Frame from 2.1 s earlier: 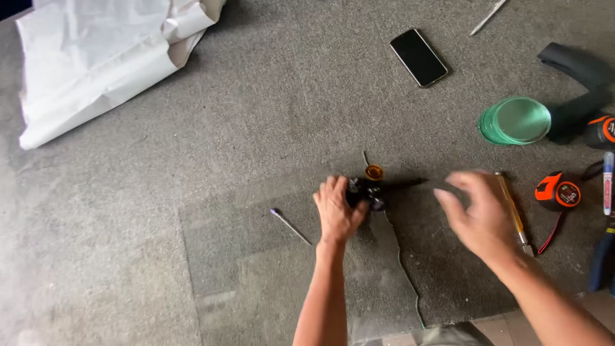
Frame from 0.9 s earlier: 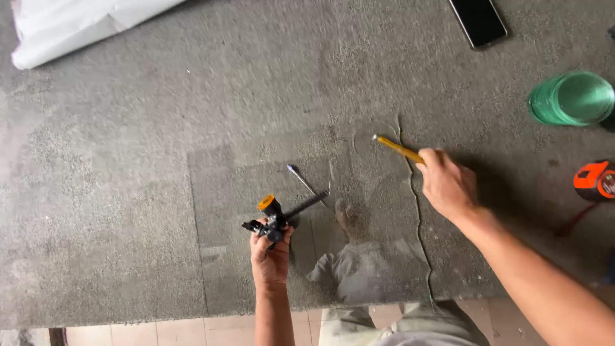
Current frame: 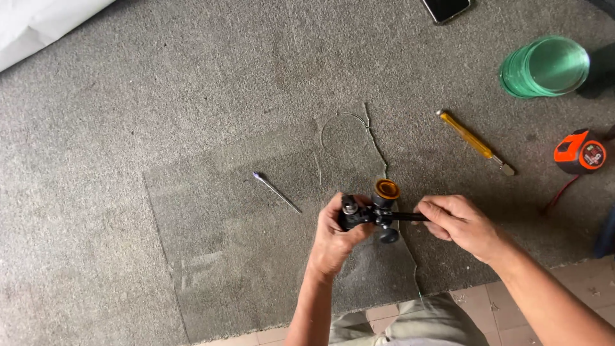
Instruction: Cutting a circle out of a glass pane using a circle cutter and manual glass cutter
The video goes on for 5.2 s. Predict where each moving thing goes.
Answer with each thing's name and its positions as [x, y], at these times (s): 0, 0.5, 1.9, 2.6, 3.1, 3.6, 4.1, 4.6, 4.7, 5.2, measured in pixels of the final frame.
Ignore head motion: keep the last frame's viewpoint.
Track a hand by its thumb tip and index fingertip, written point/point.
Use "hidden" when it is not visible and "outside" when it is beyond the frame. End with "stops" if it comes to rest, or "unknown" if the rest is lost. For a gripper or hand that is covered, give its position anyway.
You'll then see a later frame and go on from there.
black circle cutter with orange knob: [381, 213] [385, 193] [396, 202] [385, 169] [387, 167] [385, 169] [388, 170] [395, 176] [392, 179] [398, 200]
left hand: [377, 228]/[365, 208] [367, 193]/[361, 169] [357, 196]/[351, 169] [350, 185]/[339, 166] [352, 186]/[341, 168] [358, 186]/[344, 168] [360, 185]/[345, 167] [362, 185]/[347, 167] [365, 187]/[346, 166] [371, 198]/[354, 168]
right hand: [422, 201]/[423, 226] [427, 182]/[425, 189] [450, 165]/[449, 164] [364, 102]/[363, 97] [365, 99]/[362, 96] [367, 102]/[364, 99] [379, 105]/[374, 98] [407, 117]/[409, 108] [408, 115]/[411, 111] [441, 188]/[443, 191]

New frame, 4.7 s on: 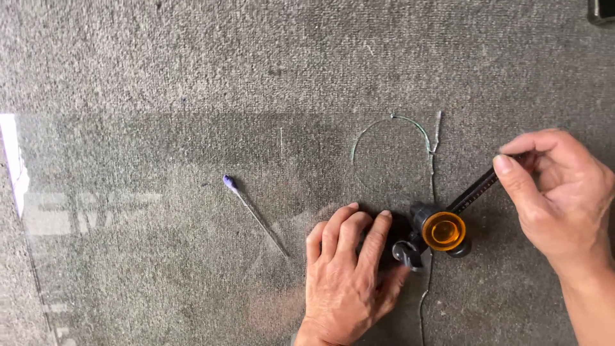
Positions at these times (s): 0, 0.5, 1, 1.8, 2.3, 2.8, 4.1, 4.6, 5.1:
black circle cutter with orange knob: [430, 235] [425, 259] [433, 258] [433, 259] [426, 254] [425, 248] stops
yellow-handled manual glass cutter: [555, 215] [555, 215] [556, 208] [458, 105] hidden hidden [413, 157] stops
small glass corner shard: [433, 126] [433, 126] [433, 126] [455, 121] hidden hidden hidden hidden hidden
left hand: [408, 260]/[387, 215] [409, 273]/[396, 220] [415, 282]/[397, 230] [420, 288]/[401, 232] [416, 285]/[402, 227] [438, 340]/[400, 259] [145, 192]/[56, 168] [147, 193]/[57, 167] [152, 191]/[62, 165]
right hand: [499, 157]/[507, 152] [493, 268]/[492, 270] [551, 220]/[574, 213] [442, 132]/[456, 116] unknown

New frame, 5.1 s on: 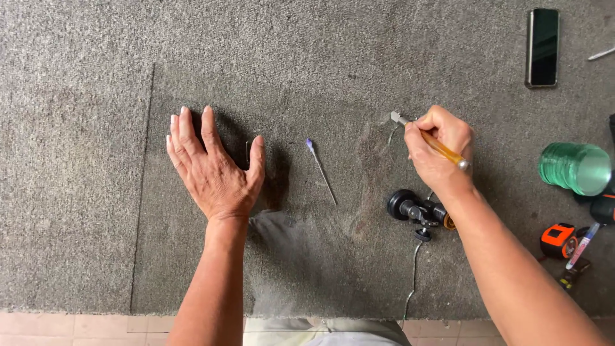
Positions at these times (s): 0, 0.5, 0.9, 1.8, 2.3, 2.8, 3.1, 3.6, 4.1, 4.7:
black circle cutter with orange knob: [425, 211] [425, 211] [425, 211] [425, 211] [425, 211] [425, 211] [425, 211] [422, 215] [412, 209] [419, 206]
yellow-handled manual glass cutter: [432, 142] [428, 159] [471, 160] [479, 186] [492, 198] [524, 233] [493, 235] [465, 224] [474, 223] [487, 209]
left hand: [259, 141]/[208, 109] [259, 141]/[207, 108] [257, 140]/[204, 110] [268, 143]/[214, 118] [271, 144]/[214, 116] [257, 155]/[201, 135] [398, 252]/[373, 226] [417, 243]/[419, 207] [410, 227]/[415, 189] [416, 217]/[408, 185]
right hand: [414, 127]/[416, 130] [412, 142]/[416, 148] [439, 149]/[445, 156] [457, 190]/[467, 191] [474, 196]/[495, 198] [525, 237]/[510, 246] [506, 247]/[491, 244] [476, 241]/[474, 228] [489, 241]/[483, 237] [466, 230]/[477, 213]

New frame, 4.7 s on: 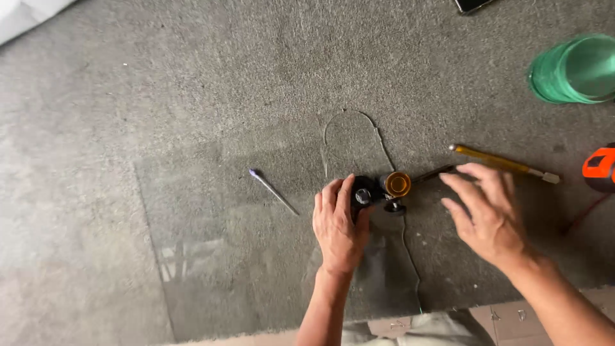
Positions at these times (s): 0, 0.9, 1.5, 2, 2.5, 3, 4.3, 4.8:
black circle cutter with orange knob: [386, 189] [389, 183] [386, 173] [391, 185] [392, 212] [390, 210] [378, 186] [371, 189]
purple-tipped swab: [274, 192] [274, 192] [274, 192] [274, 192] [274, 192] [274, 192] [274, 192] [380, 100]
left hand: [371, 205]/[351, 176] [357, 192]/[345, 170] [337, 192]/[335, 174] [347, 195]/[340, 172] [354, 185]/[348, 167] [354, 196]/[351, 171] [369, 203]/[354, 179] [386, 240]/[380, 223]
right hand: [445, 199]/[446, 176] [418, 130]/[422, 114] [374, 109]/[370, 92] [417, 125]/[423, 114] [454, 198]/[456, 194] [451, 191]/[453, 187] [345, 177]/[371, 182] [389, 137]/[404, 126]

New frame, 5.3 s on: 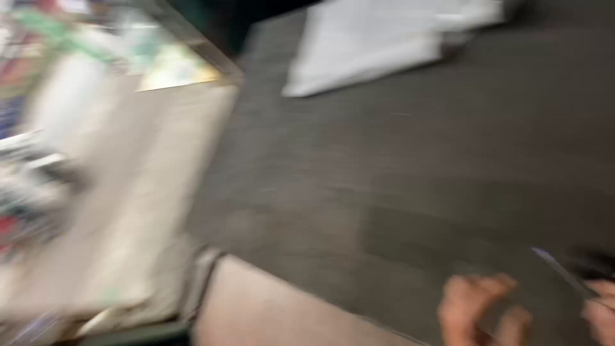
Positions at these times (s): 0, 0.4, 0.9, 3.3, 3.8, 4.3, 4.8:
purple-tipped swab: [567, 275] outside outside [405, 226] [383, 234] [352, 239] [344, 265]
right hand: [567, 301]/[564, 290] outside outside [434, 232]/[431, 231] [397, 226]/[398, 230] [370, 225]/[373, 229] [364, 270]/[363, 273]

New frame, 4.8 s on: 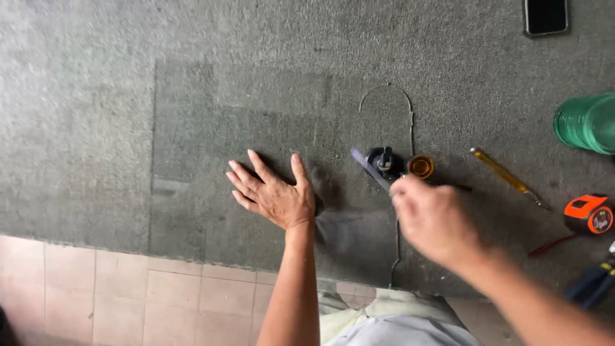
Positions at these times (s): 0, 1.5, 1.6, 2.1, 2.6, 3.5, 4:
black circle cutter with orange knob: [408, 167] [408, 167] [408, 167] [408, 180] [413, 163] [414, 167] [407, 198]
purple-tipped swab: [374, 173] [323, 123] stops
left hand: [296, 156]/[250, 153] [260, 148]/[218, 133] [259, 149]/[215, 132] [264, 148]/[220, 130] stops
right hand: [400, 191]/[396, 193] [321, 160]/[329, 154] [352, 188]/[354, 182] [449, 183]/[455, 174] [423, 93]/[429, 80] [444, 106]/[452, 98] [435, 219]/[437, 226]

